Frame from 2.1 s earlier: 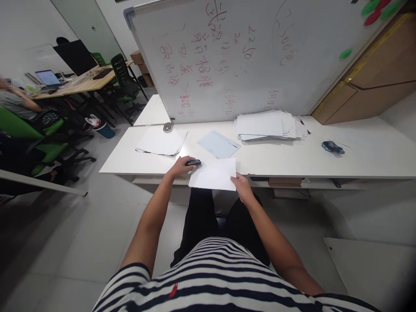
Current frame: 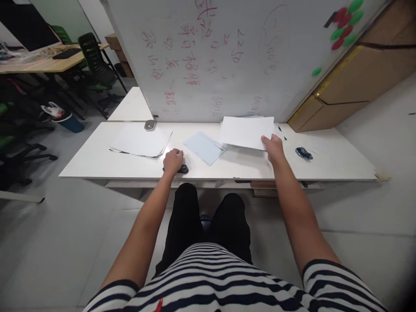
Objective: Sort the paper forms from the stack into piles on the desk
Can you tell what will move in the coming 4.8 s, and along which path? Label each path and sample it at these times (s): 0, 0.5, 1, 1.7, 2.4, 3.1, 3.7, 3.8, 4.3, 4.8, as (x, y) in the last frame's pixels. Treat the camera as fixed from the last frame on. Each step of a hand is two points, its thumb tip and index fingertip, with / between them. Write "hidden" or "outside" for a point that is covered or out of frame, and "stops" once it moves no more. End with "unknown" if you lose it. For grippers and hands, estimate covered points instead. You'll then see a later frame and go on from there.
light blue form with red stamp: (205, 147) (203, 146) (208, 161) (214, 173) (218, 166) (218, 161) (223, 133) (237, 149) (239, 187) (236, 200)
white printed form with bold logo: hidden hidden hidden (238, 173) (261, 177) (260, 184) (260, 186) (244, 185) (251, 186) hidden
left hand: (182, 151)/(181, 153) (181, 151)/(180, 153) (181, 151)/(180, 154) (201, 174)/(199, 164) (213, 175)/(215, 172) (213, 172)/(214, 167) (210, 143)/(207, 137) (220, 161)/(219, 152) (231, 208)/(233, 196) (216, 186)/(215, 181)
right hand: (262, 142)/(262, 140) (209, 164)/(211, 153) (212, 185)/(213, 170) (250, 178)/(245, 177) (276, 199)/(268, 200) (273, 205)/(267, 203) (275, 208)/(270, 204) (264, 202)/(261, 198) (244, 198)/(242, 192) (250, 204)/(248, 197)

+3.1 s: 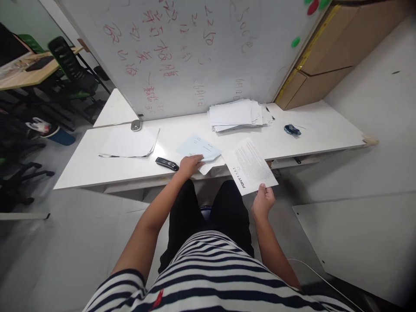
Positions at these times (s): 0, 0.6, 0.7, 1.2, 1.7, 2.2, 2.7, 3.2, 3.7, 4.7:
light blue form with red stamp: (200, 149) (195, 120) (205, 133) (222, 171) (220, 183) (218, 151) (209, 159) (211, 161) (230, 170) (210, 150)
white printed form with bold logo: (250, 166) (249, 168) (234, 170) (241, 170) hidden hidden hidden hidden hidden hidden
white form with faint print: hidden (180, 141) (180, 141) (180, 141) (180, 141) (180, 141) (180, 141) (180, 141) (193, 138) (187, 150)
left hand: (203, 162)/(204, 157) (193, 134)/(191, 129) (206, 150)/(204, 142) (224, 194)/(225, 182) (205, 175)/(205, 170) (194, 157)/(195, 151) (188, 155)/(191, 157) (186, 155)/(189, 161) (183, 124)/(178, 128) (189, 158)/(190, 163)
right hand: (263, 184)/(258, 184) (264, 186)/(261, 184) (254, 183)/(252, 180) (235, 182)/(233, 177) (241, 187)/(239, 181) (237, 157)/(237, 152) (229, 155)/(233, 150) (233, 160)/(236, 157) (246, 176)/(248, 171) (226, 156)/(226, 154)

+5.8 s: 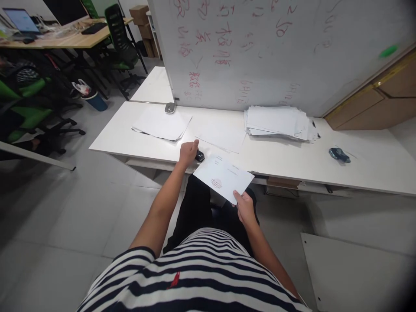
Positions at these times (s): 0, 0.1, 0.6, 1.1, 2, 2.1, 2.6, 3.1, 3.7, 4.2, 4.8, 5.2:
light blue form with red stamp: (223, 176) (222, 174) (216, 169) (231, 175) (279, 120) stops
left hand: (198, 141)/(200, 154) (197, 140)/(200, 154) (203, 149)/(202, 149) (199, 143)/(198, 146) (196, 140)/(197, 144) stops
right hand: (234, 191)/(233, 192) (233, 188)/(231, 190) (227, 180)/(225, 179) (249, 188)/(246, 186) (251, 138)/(257, 129) (235, 149)/(237, 138) (229, 150)/(232, 142) (226, 152)/(230, 142) (227, 151)/(230, 147) (228, 152)/(224, 142) (231, 153)/(226, 149) (243, 156)/(242, 154)

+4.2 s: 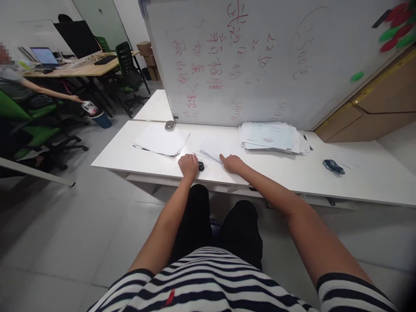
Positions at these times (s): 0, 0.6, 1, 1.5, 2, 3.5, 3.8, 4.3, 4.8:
light blue form with bold logo: (216, 150) (217, 153) (221, 151) (278, 211) (282, 204) (267, 198) (267, 198) (267, 199) (269, 201)
white form with QR code: hidden hidden hidden (213, 149) (218, 154) (222, 155) stops
left hand: (194, 156)/(195, 160) (194, 156)/(195, 160) (193, 156)/(195, 160) (229, 167)/(227, 158) (221, 172)/(224, 171) (231, 169)/(226, 161) (231, 169)/(227, 161) (234, 171)/(236, 170) (234, 173)/(231, 171)
right hand: (225, 166)/(221, 156) (228, 167)/(224, 162) (240, 169)/(238, 167) (277, 231)/(278, 227) (277, 225)/(277, 221) (270, 221)/(269, 215) stops

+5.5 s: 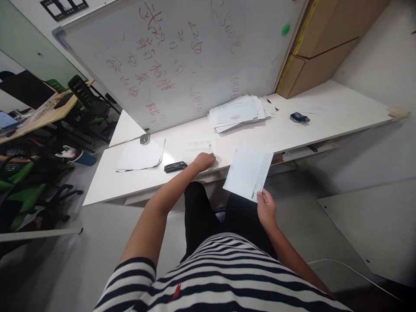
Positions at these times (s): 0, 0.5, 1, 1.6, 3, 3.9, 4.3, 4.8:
light blue form with bold logo: (248, 174) (244, 174) (247, 184) (237, 180) hidden hidden hidden hidden
white form with QR code: (198, 148) (199, 147) (230, 171) (236, 178) (207, 176) (221, 167) (213, 175) (203, 176)
left hand: (213, 162)/(212, 162) (209, 153)/(210, 154) (226, 193)/(232, 191) (218, 191)/(218, 182) (176, 166)/(176, 164) (177, 167)/(177, 163) (179, 168)/(178, 164) (179, 169)/(179, 165)
right hand: (258, 193)/(258, 187) (257, 190)/(256, 185) (253, 173)/(248, 173) (243, 179)/(242, 176) (224, 182)/(223, 178) (231, 183)/(233, 175) (228, 186)/(228, 180) (217, 181)/(217, 176)

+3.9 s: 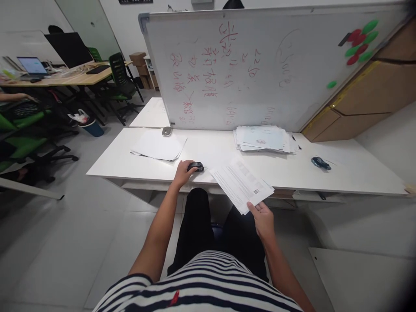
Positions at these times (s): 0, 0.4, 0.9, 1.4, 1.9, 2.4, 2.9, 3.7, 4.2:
white form with QR code: (242, 183) (230, 187) (219, 185) (218, 182) (232, 179) (260, 137) stops
blank white paper set: (213, 156) (213, 156) (213, 156) (213, 156) (213, 156) (213, 156) (223, 176) (234, 194) (224, 185)
left hand: (196, 167)/(196, 163) (197, 169)/(197, 165) (197, 170)/(197, 166) (198, 165)/(199, 166) (195, 165)/(195, 170) stops
right hand: (248, 202)/(249, 195) (245, 203)/(243, 197) (233, 195)/(232, 190) (232, 187)/(234, 180) (251, 183)/(251, 179) (250, 149)/(255, 142) (235, 190)/(230, 180) (251, 194)/(250, 195) (238, 193)/(240, 186)

